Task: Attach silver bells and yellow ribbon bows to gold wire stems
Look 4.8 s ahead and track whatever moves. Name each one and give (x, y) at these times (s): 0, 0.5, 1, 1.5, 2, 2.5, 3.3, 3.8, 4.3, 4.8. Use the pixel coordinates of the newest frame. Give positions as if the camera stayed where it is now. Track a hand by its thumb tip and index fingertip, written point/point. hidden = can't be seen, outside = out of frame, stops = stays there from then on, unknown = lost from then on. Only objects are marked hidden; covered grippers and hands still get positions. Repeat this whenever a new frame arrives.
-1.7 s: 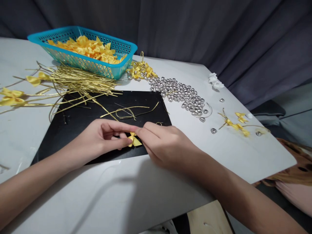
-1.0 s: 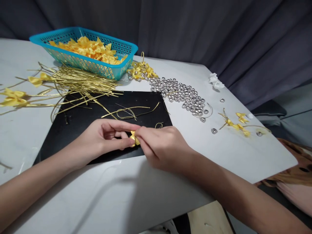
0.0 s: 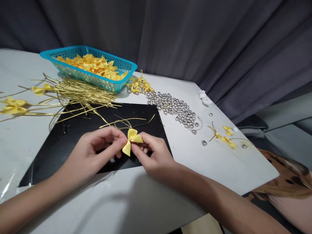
yellow ribbon bow: (131, 140) (131, 141) (128, 144) (127, 145) (125, 146) (125, 146) (125, 147) (126, 148) (125, 149) (128, 148)
left hand: (128, 142)/(127, 145) (130, 143)/(128, 142) (137, 148)/(136, 140) (133, 145)/(135, 138) (132, 147)/(134, 136) (132, 147)/(135, 135) (132, 149)/(135, 136) (132, 150)/(135, 136) (132, 153)/(135, 139) (134, 150)/(136, 138)
right hand: (130, 146)/(134, 151) (133, 143)/(132, 143) (138, 142)/(134, 144) (133, 144)/(129, 146) (130, 146)/(127, 145) (135, 141)/(130, 146) (135, 140)/(131, 147) (135, 143)/(129, 148) (136, 147)/(127, 156) (137, 149)/(133, 153)

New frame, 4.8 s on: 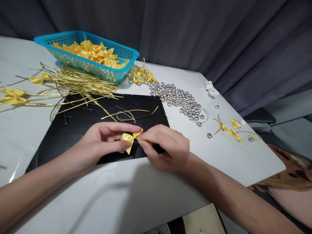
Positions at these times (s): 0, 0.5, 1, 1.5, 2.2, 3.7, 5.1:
yellow ribbon bow: (131, 139) (131, 141) (134, 138) (137, 136) (136, 135) (137, 137) (132, 137)
left hand: (137, 141)/(139, 129) (137, 144)/(140, 131) (133, 137)/(140, 129) (136, 134)/(133, 138) (133, 131)/(134, 137) (134, 136)/(133, 136) (134, 136)/(130, 135)
right hand: (141, 139)/(137, 144) (143, 140)/(137, 146) (142, 133)/(139, 138) (137, 138)/(136, 138) (132, 140)/(142, 142) (143, 134)/(138, 135) (148, 119)/(149, 122)

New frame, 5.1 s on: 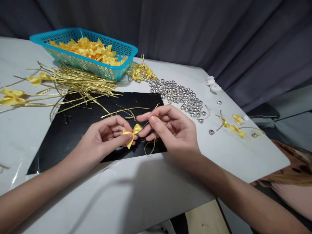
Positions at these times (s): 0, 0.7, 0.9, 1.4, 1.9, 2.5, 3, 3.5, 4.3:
thin gold wire stem: (150, 146) (151, 145) (149, 145) (149, 148) (148, 150) (147, 153) (147, 154) (146, 154) hidden
left hand: (135, 134)/(131, 133) (138, 136)/(133, 131) (139, 140)/(131, 136) (135, 138)/(133, 139) (136, 140)/(134, 139) (136, 141)/(135, 138) (137, 140)/(133, 139) (136, 140)/(133, 138) (137, 143)/(132, 141)
right hand: (149, 117)/(149, 119) (145, 122)/(147, 121) (147, 121)/(148, 121) (143, 128)/(144, 130) (143, 129)/(142, 131) (144, 134)/(134, 143) (144, 134)/(135, 142) (145, 137)/(133, 146) (142, 142)/(139, 147)

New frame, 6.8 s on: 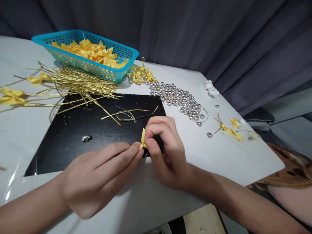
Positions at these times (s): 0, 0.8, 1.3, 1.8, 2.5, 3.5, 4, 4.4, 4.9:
yellow ribbon bow: (143, 140) (141, 137) (141, 146) (146, 147) (142, 137) (145, 149) (147, 155) (139, 139) (147, 145)
thin gold wire stem: hidden hidden hidden hidden (152, 150) hidden hidden (137, 151) (149, 131)
left hand: (118, 167)/(147, 152) (130, 152)/(139, 150) (137, 155)/(143, 157) (137, 151)/(142, 157) (129, 142)/(137, 146) (140, 150)/(141, 159) (140, 157)/(139, 167) (136, 137)/(136, 137) (136, 148)/(137, 152)
right hand: (151, 137)/(147, 146) (136, 136)/(133, 133) (143, 138)/(138, 150) (147, 124)/(141, 131) (143, 125)/(139, 132) (140, 136)/(145, 143) (142, 141)/(152, 148) (142, 125)/(139, 134) (147, 133)/(155, 140)

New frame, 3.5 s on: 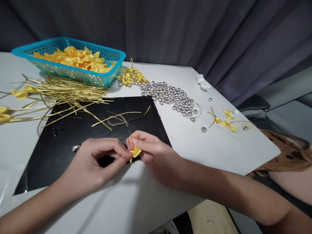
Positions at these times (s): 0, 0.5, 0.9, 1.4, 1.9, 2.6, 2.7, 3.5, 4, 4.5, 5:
yellow ribbon bow: (135, 153) (138, 158) (128, 143) (138, 148) (133, 142) (128, 136) (128, 136) (121, 146) (124, 155) (122, 149) (140, 138)
thin gold wire stem: hidden hidden (126, 156) (139, 133) (133, 143) (124, 158) (125, 159) (121, 148) (118, 141) (131, 146) (146, 153)
left hand: (131, 154)/(132, 163) (132, 161)/(131, 172) (126, 142)/(125, 141) (128, 152)/(129, 157) (127, 145)/(123, 148) (125, 139)/(120, 140) (126, 141)/(120, 141) (129, 133)/(120, 147) (122, 125)/(104, 143) (121, 133)/(108, 155) (136, 141)/(135, 134)
right hand: (129, 140)/(134, 147) (132, 145)/(141, 151) (130, 129)/(127, 139) (137, 136)/(144, 142) (137, 125)/(137, 133) (129, 136)/(131, 137) (129, 135)/(130, 137) (123, 145)/(122, 141) (119, 159)/(125, 162) (116, 148)/(123, 143) (136, 120)/(135, 121)

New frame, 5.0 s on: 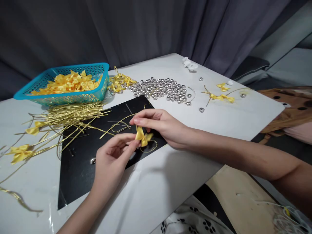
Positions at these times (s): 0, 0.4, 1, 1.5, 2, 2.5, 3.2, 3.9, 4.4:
yellow ribbon bow: (142, 136) (143, 141) (142, 135) (144, 137) (146, 151) (133, 145) (132, 147) (135, 141) (136, 141)
thin gold wire stem: (150, 147) (150, 145) (149, 146) (144, 129) (148, 132) (143, 129) (145, 126) (148, 126) (148, 127)
left hand: (140, 140)/(137, 134) (141, 138)/(139, 135) (143, 143)/(140, 131) (141, 148)/(149, 143) (140, 148)/(146, 154) (130, 133)/(133, 142) (130, 135)/(132, 143) (135, 137)/(133, 141) (137, 141)/(133, 145)
right hand: (133, 123)/(133, 123) (131, 131)/(131, 132) (141, 109)/(142, 109) (140, 120)/(141, 120) (149, 114)/(154, 113) (152, 111)/(157, 104) (172, 88)/(176, 81) (169, 95)/(173, 87) (170, 95)/(174, 87)

